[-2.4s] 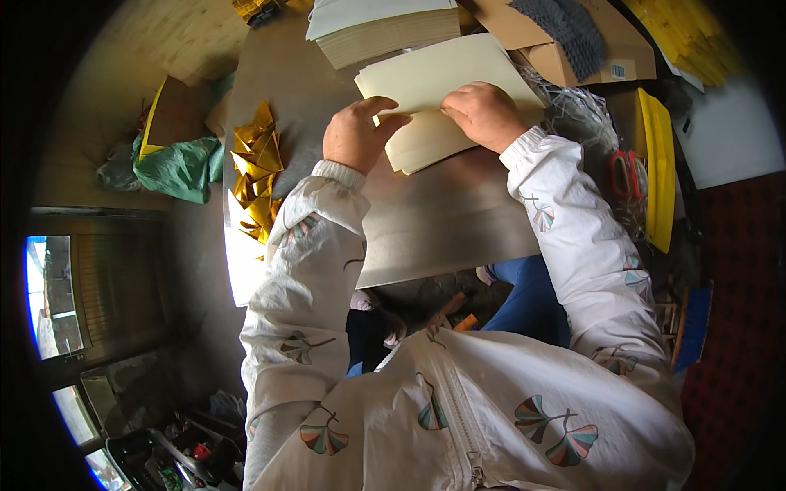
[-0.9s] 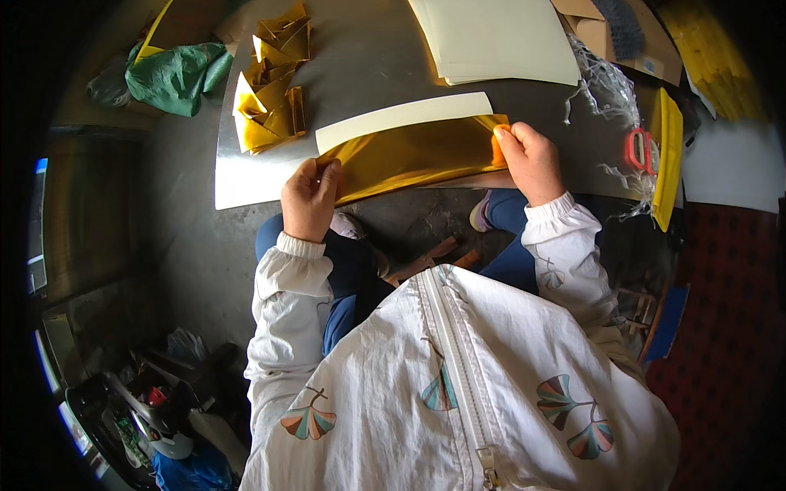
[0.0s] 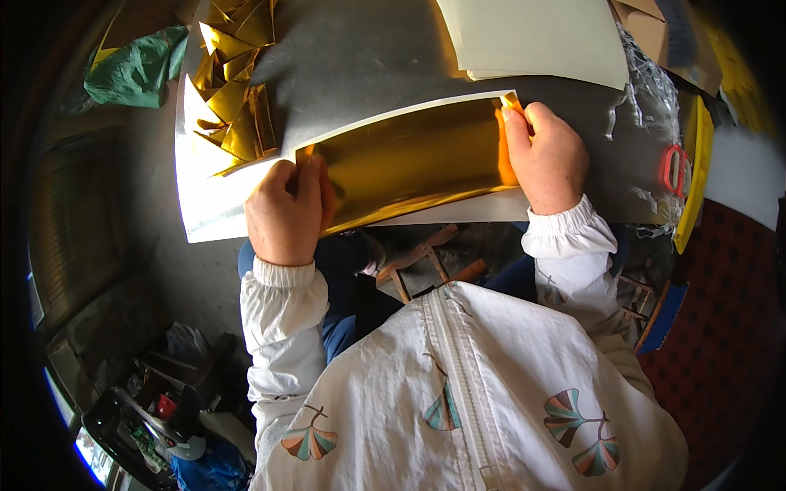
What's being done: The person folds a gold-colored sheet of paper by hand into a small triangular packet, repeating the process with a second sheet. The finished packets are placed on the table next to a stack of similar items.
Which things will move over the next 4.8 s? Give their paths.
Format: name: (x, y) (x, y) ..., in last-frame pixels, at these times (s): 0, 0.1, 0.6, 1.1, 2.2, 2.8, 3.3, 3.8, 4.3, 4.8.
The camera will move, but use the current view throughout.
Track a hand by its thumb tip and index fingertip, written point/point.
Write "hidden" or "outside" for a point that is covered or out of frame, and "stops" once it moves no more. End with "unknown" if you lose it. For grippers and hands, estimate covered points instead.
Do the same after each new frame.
left hand: (309, 160)/(301, 183) (310, 163)/(299, 186) (310, 160)/(301, 187) (312, 162)/(306, 194) (301, 163)/(297, 180) (298, 166)/(299, 184) (291, 166)/(294, 180) (287, 166)/(289, 182) (298, 163)/(297, 181) (300, 162)/(297, 181)
right hand: (507, 109)/(522, 126) (507, 109)/(522, 128) (506, 107)/(528, 131) (512, 108)/(532, 130) (518, 109)/(538, 131) (513, 110)/(532, 132) (508, 112)/(531, 135) (506, 111)/(528, 135) (517, 110)/(537, 133) (517, 109)/(538, 132)

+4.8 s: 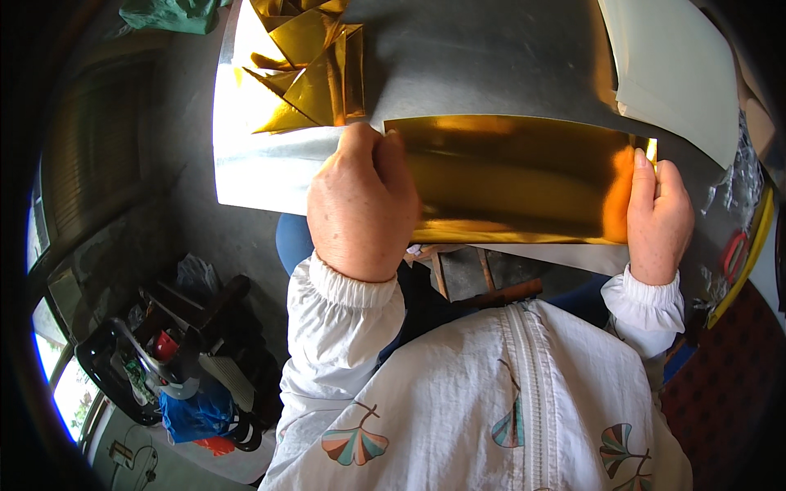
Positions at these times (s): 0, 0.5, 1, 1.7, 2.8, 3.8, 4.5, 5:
gold foil paper sheet with cream backing: (513, 177) (522, 175) (506, 163) (501, 155) (494, 159) (535, 167) (534, 157) (533, 169)
left hand: (390, 137)/(379, 158) (387, 131)/(374, 155) (392, 120)/(374, 139) (395, 114)/(376, 125) (418, 190)/(391, 138) (551, 205)/(535, 116) (558, 209)/(540, 117) (531, 207)/(522, 123)
right hand: (639, 153)/(647, 183) (636, 154)/(655, 146) (604, 153)/(603, 134) (547, 160)/(591, 141) (542, 151)/(587, 149) (577, 173)/(609, 136) (576, 236)/(637, 189) (528, 212)/(576, 143)

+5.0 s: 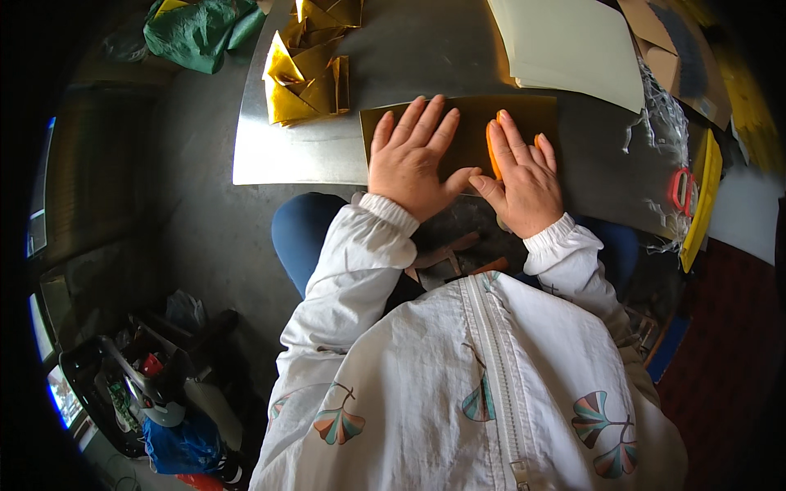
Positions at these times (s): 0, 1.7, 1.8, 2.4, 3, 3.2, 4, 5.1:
gold foil paper sheet with cream backing: (467, 142) (479, 138) (479, 137) (491, 116) (492, 133) stops
left hand: (472, 172)/(453, 111) (407, 147)/(403, 107) (406, 144)/(402, 104) (387, 127)/(392, 99) (397, 159)/(406, 132) (409, 171)/(415, 138) (469, 190)/(444, 136) (472, 186)/(442, 131)
right hand: (470, 176)/(495, 118) (460, 140)/(467, 141) (458, 139)/(467, 139) (462, 125)/(478, 135) (474, 140)/(488, 150) (478, 130)/(489, 138) (482, 125)/(489, 125) (486, 121)/(495, 125)

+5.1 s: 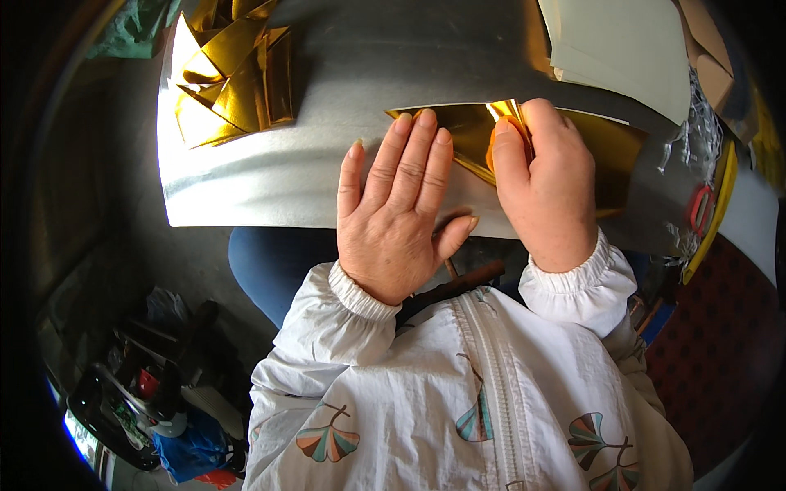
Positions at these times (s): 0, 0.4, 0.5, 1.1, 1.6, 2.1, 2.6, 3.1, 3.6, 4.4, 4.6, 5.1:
gold foil paper sheet with cream backing: (516, 150) (513, 151) (514, 149) (510, 147) (517, 152) (516, 151) (525, 149) (530, 143) (493, 183) (446, 125) (449, 121) (440, 119)
left hand: (478, 214)/(438, 132) (473, 214)/(439, 128) (474, 214)/(440, 128) (476, 211)/(438, 120) (478, 212)/(449, 123) (479, 223)/(462, 129) (467, 220)/(465, 122) (473, 164)/(452, 96) (465, 143)/(479, 55) (453, 101)/(533, 37) (420, 129)/(452, 25) (394, 268)/(379, 222)
right hand: (506, 125)/(516, 129) (510, 120)/(521, 132) (510, 119)/(521, 131) (507, 123)/(513, 124) (508, 117)/(523, 128) (509, 119)/(527, 115) (484, 245)/(499, 193) (556, 225)/(581, 172) (564, 227)/(555, 208) (454, 204)/(452, 193) (420, 178)/(436, 164) (417, 141)/(437, 142)

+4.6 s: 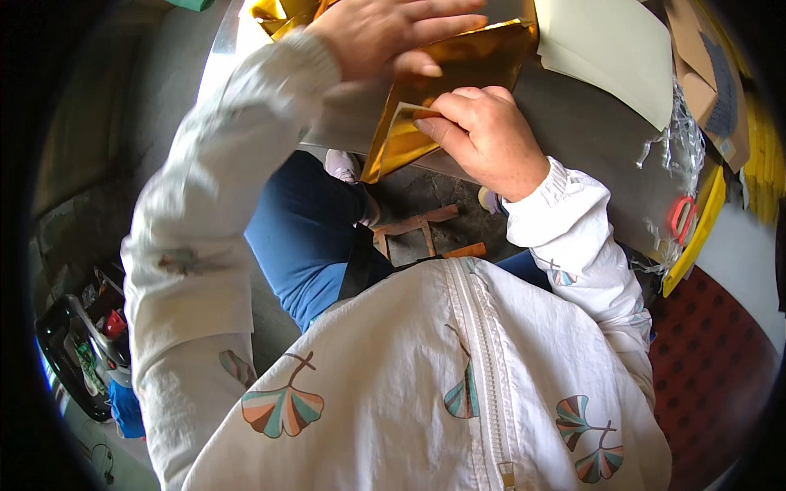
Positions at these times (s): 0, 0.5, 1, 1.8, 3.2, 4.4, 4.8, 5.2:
gold foil paper sheet with cream backing: (452, 86) (444, 83) (449, 91) (456, 103) (470, 62) (520, 293) (543, 233) outside
left hand: (427, 90)/(466, 19) (383, 215)/(379, 165) (385, 182)/(398, 153) (389, 169)/(414, 142) (403, 140)/(405, 112) (475, 211)/(434, 199) (458, 140)/(429, 127) (333, 82)/(345, 56)
right hand: (421, 125)/(436, 121) (424, 98)/(440, 104) (441, 136)/(449, 129) (467, 175)/(443, 162) (475, 128)/(468, 103) (614, 154)/(608, 173) (598, 57)/(610, 60) (440, 91)/(405, 79)

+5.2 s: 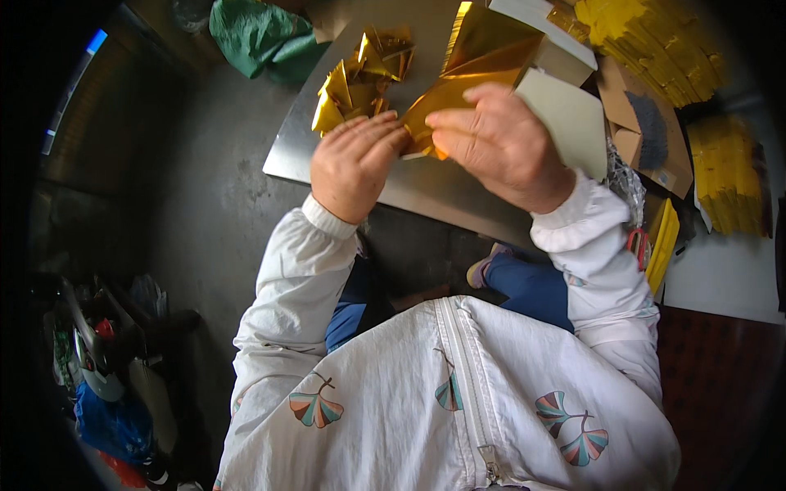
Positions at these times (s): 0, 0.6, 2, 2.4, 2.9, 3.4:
gold foil paper sheet with cream backing: (473, 76) (454, 151) (443, 134) (441, 139) (448, 135) (451, 136)
left hand: (394, 147)/(403, 134) (396, 220)/(409, 188) (381, 215)/(388, 191) (376, 223)/(384, 193) (428, 232)/(417, 180) (429, 230)/(414, 180)
right hand: (453, 148)/(444, 137) (434, 194)/(440, 190) (426, 150)/(428, 148) (428, 149)/(428, 146) (423, 155)/(427, 150) (428, 159)/(428, 152)

